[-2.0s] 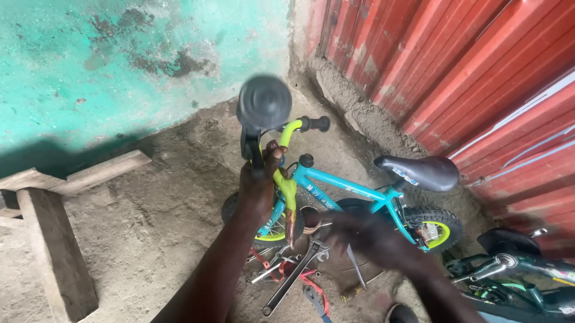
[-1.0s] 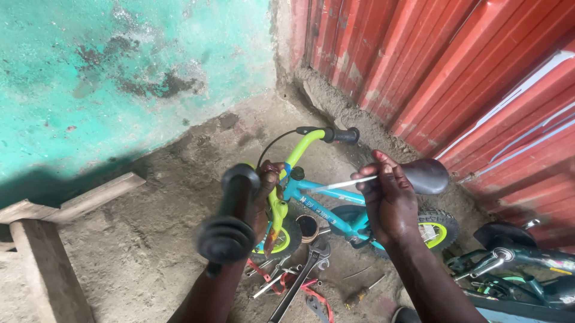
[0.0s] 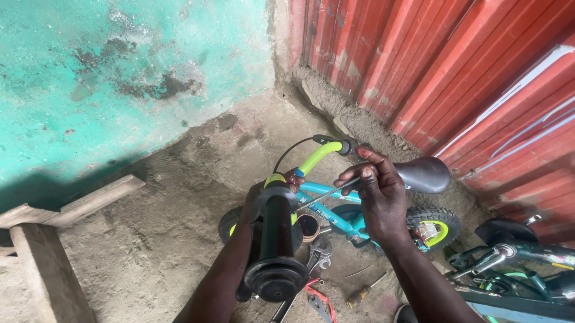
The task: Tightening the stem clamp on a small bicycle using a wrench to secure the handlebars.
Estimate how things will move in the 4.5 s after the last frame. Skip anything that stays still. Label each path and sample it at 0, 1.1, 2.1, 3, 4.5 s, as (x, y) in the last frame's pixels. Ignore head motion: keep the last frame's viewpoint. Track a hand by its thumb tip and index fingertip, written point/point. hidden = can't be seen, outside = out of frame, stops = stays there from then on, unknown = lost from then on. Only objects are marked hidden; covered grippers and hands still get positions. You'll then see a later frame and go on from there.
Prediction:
lime-green handlebar with stem and black grips: (287, 182) (297, 198) (294, 196) (287, 193) (289, 204)
long metal stem bolt: (328, 195) (313, 197) (309, 198) (309, 199) hidden
left hand: (294, 186)/(297, 174) (294, 185)/(294, 176) (293, 181)/(294, 178) (285, 177)/(293, 168) (289, 198)/(296, 196)
right hand: (367, 167)/(360, 148) (328, 184)/(318, 177) (319, 202)/(312, 189) (327, 199)/(318, 190) (332, 194)/(347, 190)

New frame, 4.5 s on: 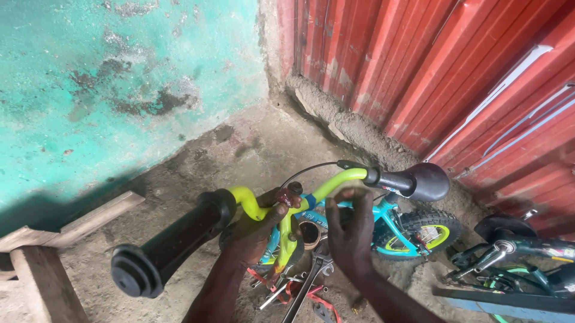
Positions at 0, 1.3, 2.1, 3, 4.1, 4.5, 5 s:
lime-green handlebar with stem and black grips: (286, 214) (280, 207) (289, 215) (289, 218) (296, 224) (295, 230) (294, 231)
small greasy wedge nut: (287, 196) (277, 189) (292, 195) (293, 197) (297, 202) hidden hidden
left hand: (286, 208)/(292, 206) (275, 196)/(286, 190) (293, 208)/(300, 198) (295, 210)/(303, 186) (295, 214)/(303, 201) (292, 203)/(298, 195) (295, 204)/(299, 204)
right hand: (328, 202)/(341, 197) (314, 209)/(319, 217) (295, 256)/(300, 220) (285, 258)/(296, 221) (304, 265)/(287, 245) (298, 277)/(282, 255) (292, 282)/(280, 259)

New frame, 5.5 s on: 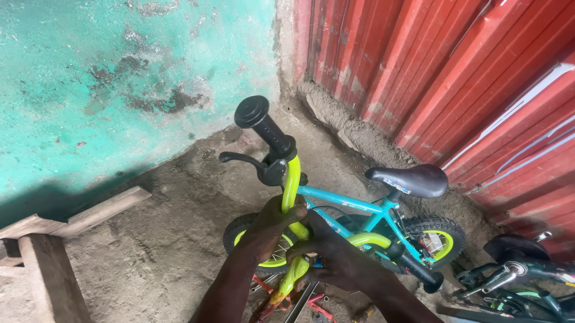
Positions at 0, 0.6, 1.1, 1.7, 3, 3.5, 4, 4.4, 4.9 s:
lime-green handlebar with stem and black grips: (302, 233) (306, 239) (305, 241) (307, 246) (322, 275) (324, 222) (303, 200) (293, 198) (293, 195)
small greasy wedge nut: hidden hidden hidden hidden hidden (259, 184) (245, 188) (243, 196) (243, 193)
left hand: (301, 214)/(303, 209) (288, 219)/(300, 207) (297, 213)/(302, 209) (291, 219)/(295, 198) (280, 191)/(274, 170) (255, 197)/(254, 175) (243, 193)/(241, 184) (228, 192)/(242, 192) (228, 189)/(243, 191)
right hand: (301, 282)/(286, 258) (305, 289)/(293, 265) (304, 293)/(292, 265) (309, 297)/(298, 269) (332, 316)/(321, 300) (327, 227)/(313, 221) (307, 204)/(300, 202) (295, 202)/(293, 208) (293, 202)/(293, 198)

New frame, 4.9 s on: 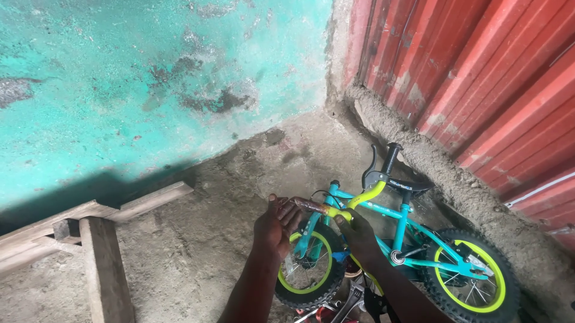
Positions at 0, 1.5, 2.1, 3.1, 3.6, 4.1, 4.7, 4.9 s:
lime-green handlebar with stem and black grips: (340, 213) (339, 210) (339, 212) (339, 214) (338, 223) (338, 223) (341, 227) (341, 228)
small greasy wedge nut: (286, 204) (292, 198) (291, 201) (290, 196) (306, 199) (310, 197) (319, 197) (320, 197)
left hand: (271, 199)/(286, 202) (283, 196)/(289, 193) (284, 193)/(288, 190) (293, 198)/(289, 191) (311, 206)/(302, 195) (321, 205)/(309, 192) (325, 205)/(315, 191) (328, 205)/(318, 192)
right hand: (340, 220)/(339, 215) (338, 216)/(336, 212) (337, 211)/(336, 216) (334, 213)/(338, 215) (338, 225)/(334, 224) (339, 225)/(334, 225) (346, 236)/(347, 230) (345, 238)/(346, 232)

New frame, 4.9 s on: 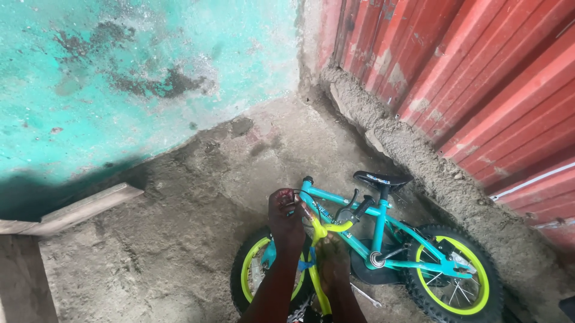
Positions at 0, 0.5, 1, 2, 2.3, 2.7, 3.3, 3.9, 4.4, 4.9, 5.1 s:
right hand: (325, 242)/(326, 234) (327, 243)/(328, 233) (328, 242)/(328, 234) (337, 231)/(326, 242) (334, 236)/(327, 235) stops

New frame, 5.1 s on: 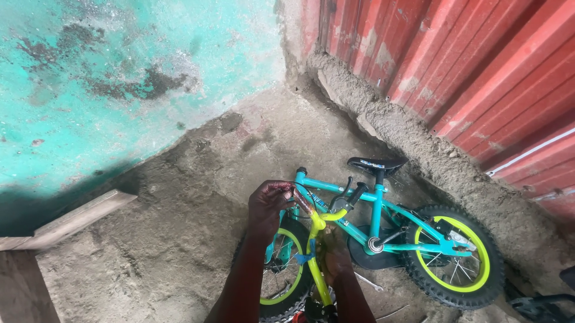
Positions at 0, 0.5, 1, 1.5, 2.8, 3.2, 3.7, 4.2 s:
small greasy wedge nut: (290, 192) (291, 193) (291, 193) (293, 192) (303, 191) (304, 194) (296, 194) (291, 191)
left hand: (289, 197)/(286, 185) (292, 194)/(289, 186) (292, 194)/(288, 186) (294, 197)/(291, 189) (304, 197)/(301, 188) (305, 199)/(303, 190) (298, 196)/(293, 188) (292, 196)/(288, 187)
right hand: (327, 230)/(323, 227) (329, 223)/(324, 232) (330, 225)/(325, 233) (329, 229)/(325, 221) (340, 226)/(324, 233) (336, 224)/(325, 224) (331, 224)/(324, 220) (326, 226)/(324, 223)

